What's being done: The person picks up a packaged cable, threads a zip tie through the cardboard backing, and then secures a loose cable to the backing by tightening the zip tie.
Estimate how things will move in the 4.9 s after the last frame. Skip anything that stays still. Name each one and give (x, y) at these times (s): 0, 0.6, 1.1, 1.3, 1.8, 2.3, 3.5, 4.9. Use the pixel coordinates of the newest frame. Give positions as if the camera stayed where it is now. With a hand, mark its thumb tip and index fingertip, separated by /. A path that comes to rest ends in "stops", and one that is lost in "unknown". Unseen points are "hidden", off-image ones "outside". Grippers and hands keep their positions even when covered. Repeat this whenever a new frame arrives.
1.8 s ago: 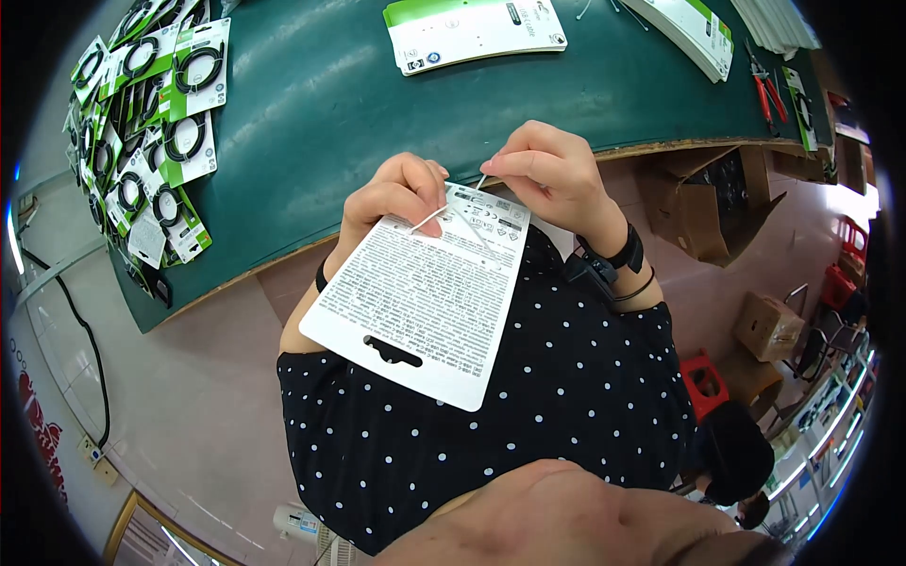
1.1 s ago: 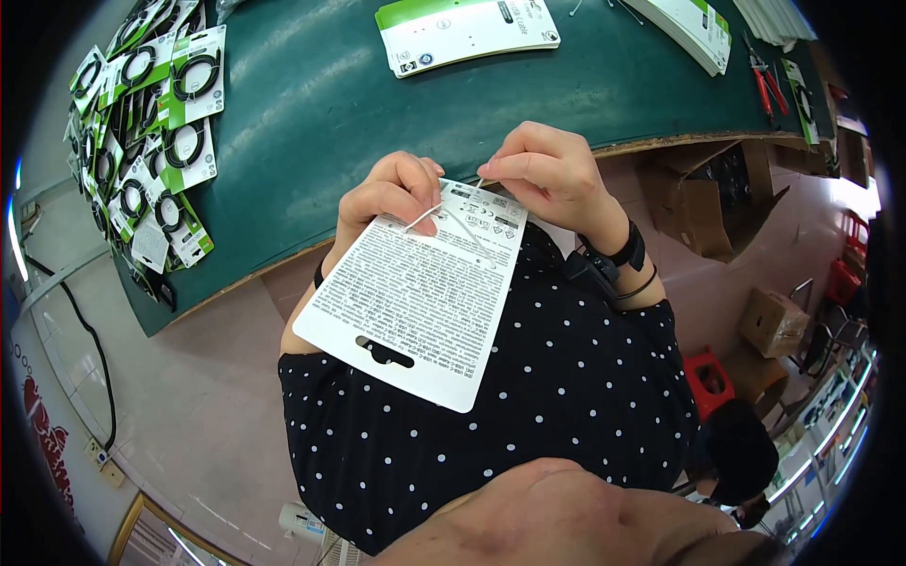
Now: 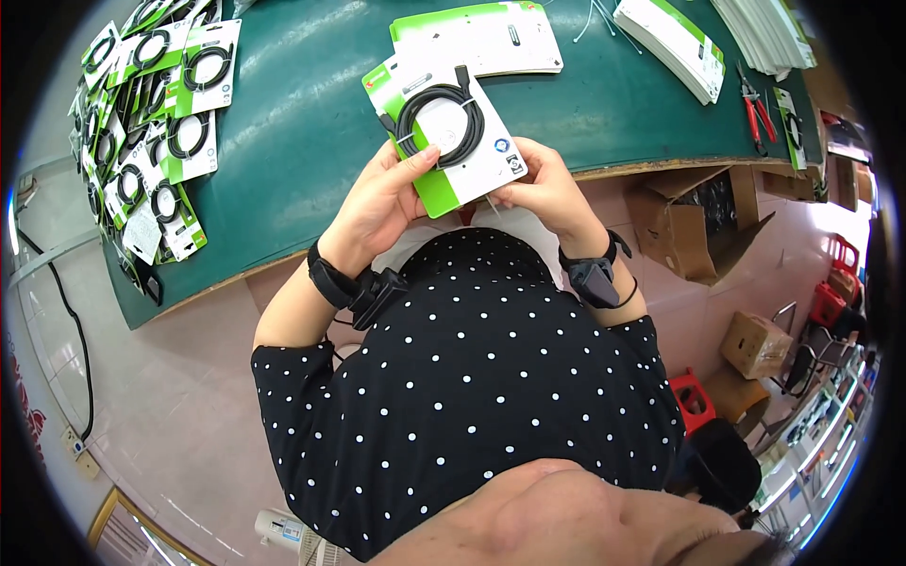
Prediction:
green and white card with attached black cable: (440, 130) (444, 132) (437, 97) (445, 107) (502, 229) (495, 225) (497, 219) (455, 153)
white zip tie: (494, 209) (482, 189) (469, 168) (463, 159) hidden hidden (465, 174) (488, 176)
left hand: (434, 145)/(444, 134) (435, 151)/(443, 136) (448, 164)/(427, 133) (447, 174)/(430, 140) (450, 202)/(445, 192) (440, 204)/(440, 193) (443, 202)/(444, 187) (461, 182)/(456, 159)
right hand: (494, 188)/(479, 161) (482, 178)/(474, 156) (467, 150)/(466, 138) (471, 166)/(474, 158) (506, 242)/(490, 198) (498, 191)/(464, 177) (496, 207)/(476, 190) (493, 187)/(491, 180)

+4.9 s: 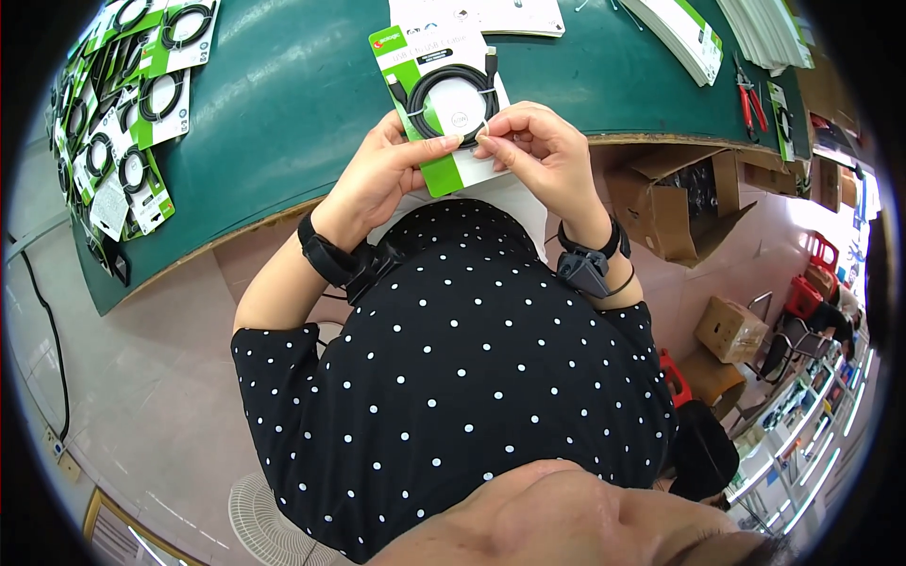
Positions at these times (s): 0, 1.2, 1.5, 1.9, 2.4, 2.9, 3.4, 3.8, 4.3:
green and white card with attached black cable: (447, 108) (457, 107) (458, 105) (458, 104) (459, 104) (459, 106) (456, 106) (439, 85) (442, 70)
white zip tie: (483, 132) (472, 140) (482, 137) (478, 139) (477, 140) (477, 141) (477, 141) (458, 123) (451, 108)
left hand: (453, 138)/(446, 116) (457, 132)/(452, 118) (456, 133)/(454, 118) (458, 131)/(455, 117) (460, 133)/(459, 116) (461, 133)/(457, 119) (455, 133)/(452, 117) (439, 117)/(433, 96) (428, 98)/(436, 80)

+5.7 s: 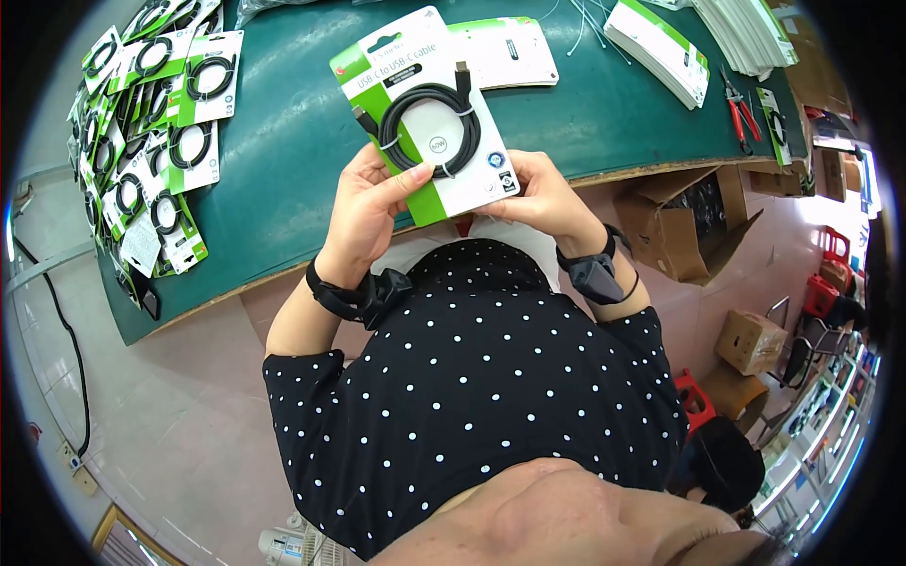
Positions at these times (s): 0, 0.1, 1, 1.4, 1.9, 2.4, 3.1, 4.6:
green and white card with attached black cable: (428, 127) (431, 135) (449, 187) (418, 199) (330, 213) (273, 220) (293, 186) (208, 108)
white zip tie: (446, 170) (448, 179) (459, 223) (436, 235) (359, 244) (311, 248) (328, 216) hidden
left hand: (424, 165)/(419, 136) (427, 173)/(424, 146) (433, 193)/(441, 182) (400, 200)/(415, 195) (322, 208)/(345, 199) (296, 257)/(295, 222) (312, 222)/(313, 188) (219, 149)/(202, 119)
right hand: (477, 210)/(469, 187) (478, 218)/(471, 195) (474, 188)/(462, 181) (440, 203)/(434, 199) (357, 201)/(358, 208) (314, 210)/(315, 211) (350, 227)/(338, 204) (499, 152)/(502, 154)

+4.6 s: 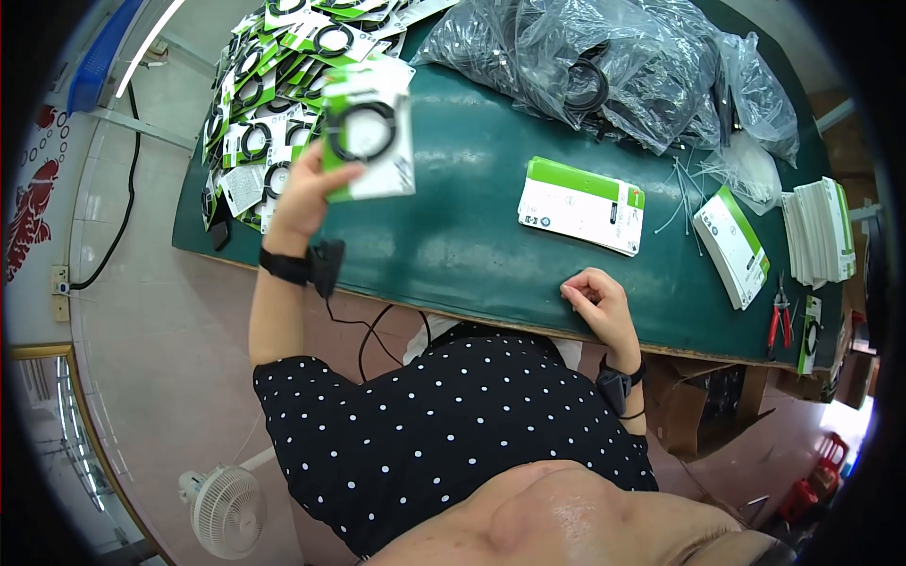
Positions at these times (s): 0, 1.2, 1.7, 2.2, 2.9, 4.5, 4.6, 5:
green and white card with attached black cable: (365, 132) (301, 96) stops
coiled black cable: (583, 86) (583, 86) (583, 86) (575, 90) (531, 251) (519, 271) (519, 271) (548, 251)
left hand: (359, 173)/(354, 136) (356, 134)/(340, 107) (571, 132)/(587, 112) (563, 80)/(555, 56) (509, 255)/(512, 261) (504, 253)/(497, 281) (505, 253)/(498, 280) (504, 251)/(513, 247)
right hand: (568, 289)/(569, 291) (571, 272)/(570, 277) (619, 279)/(612, 272) (611, 282)/(604, 277) (559, 258)/(548, 259) (545, 263)/(535, 284) (545, 263)/(536, 284) (566, 255)/(558, 271)

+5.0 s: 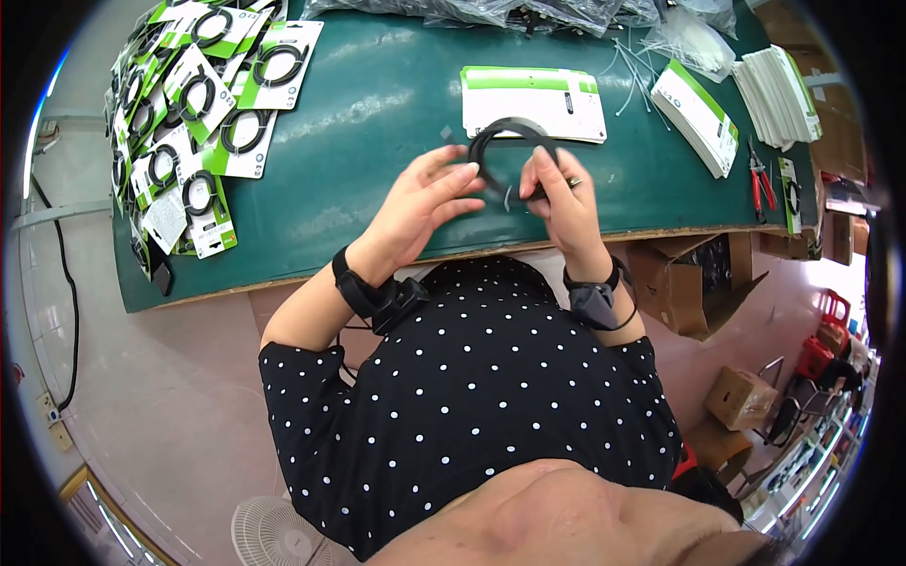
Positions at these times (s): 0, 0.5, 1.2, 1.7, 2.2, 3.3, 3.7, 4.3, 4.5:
coiled black cable: (512, 158) (475, 157) (494, 188) (506, 187) (505, 186) (572, 215) (597, 215) (608, 208) (608, 210)
green and white cardboard backing card: (532, 100) (532, 100) (532, 100) (532, 100) (532, 100) (532, 100) (534, 98) (512, 101) (510, 104)
left hand: (466, 171)/(473, 165) (483, 193)/(479, 146) (462, 148)/(469, 185) (472, 136)/(467, 189) (481, 135)/(467, 184) (538, 127)/(539, 139) (513, 128)/(536, 103) (503, 138)/(512, 122) (499, 145)/(503, 129)
right hand: (536, 157)/(530, 177) (489, 192)/(482, 179) (524, 157)/(512, 192) (545, 145)/(538, 193) (536, 157)/(526, 197) (610, 198)/(601, 234) (639, 202)/(625, 240) (652, 199)/(633, 232) (651, 200)/(633, 234)

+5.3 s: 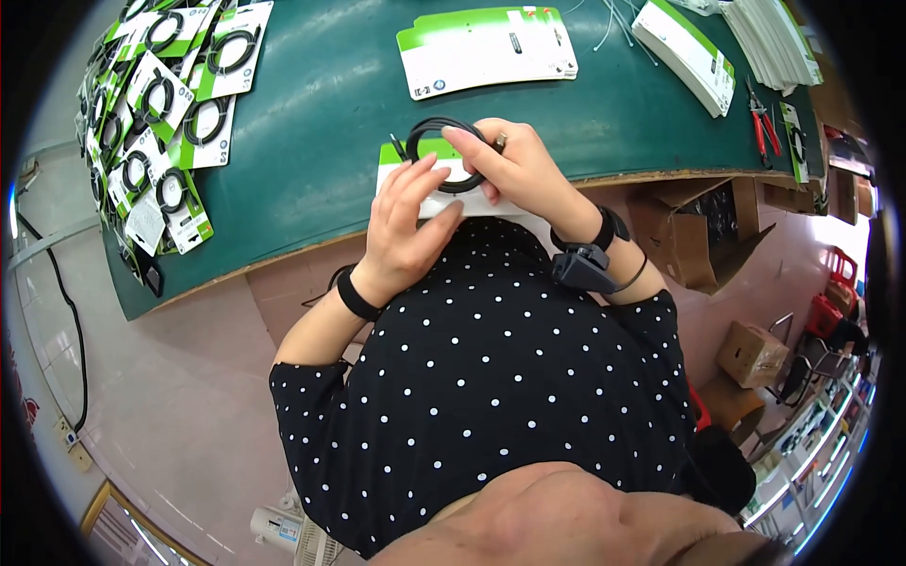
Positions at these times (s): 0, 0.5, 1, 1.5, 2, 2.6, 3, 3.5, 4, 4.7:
coiled black cable: (446, 154) (455, 173) (447, 172) (448, 178) (450, 178) (446, 176) (448, 173) (445, 160) (446, 167) (445, 168)
left hand: (449, 214)/(454, 200) (453, 224)/(454, 210) (458, 229)/(448, 214) (457, 230)/(449, 220) (459, 228)/(449, 216) (459, 228)/(447, 217) (453, 224)/(449, 210) (437, 205)/(450, 185) (438, 215)/(448, 197) (438, 209)/(448, 201)
right hand: (458, 133)/(476, 164) (487, 175)/(487, 155) (479, 202)/(472, 190) (478, 217)/(470, 205) (484, 227)/(477, 206) (480, 220)/(471, 204) (485, 219)/(472, 202) (488, 194)/(475, 175) (552, 173)/(547, 157) (500, 194)/(494, 181)

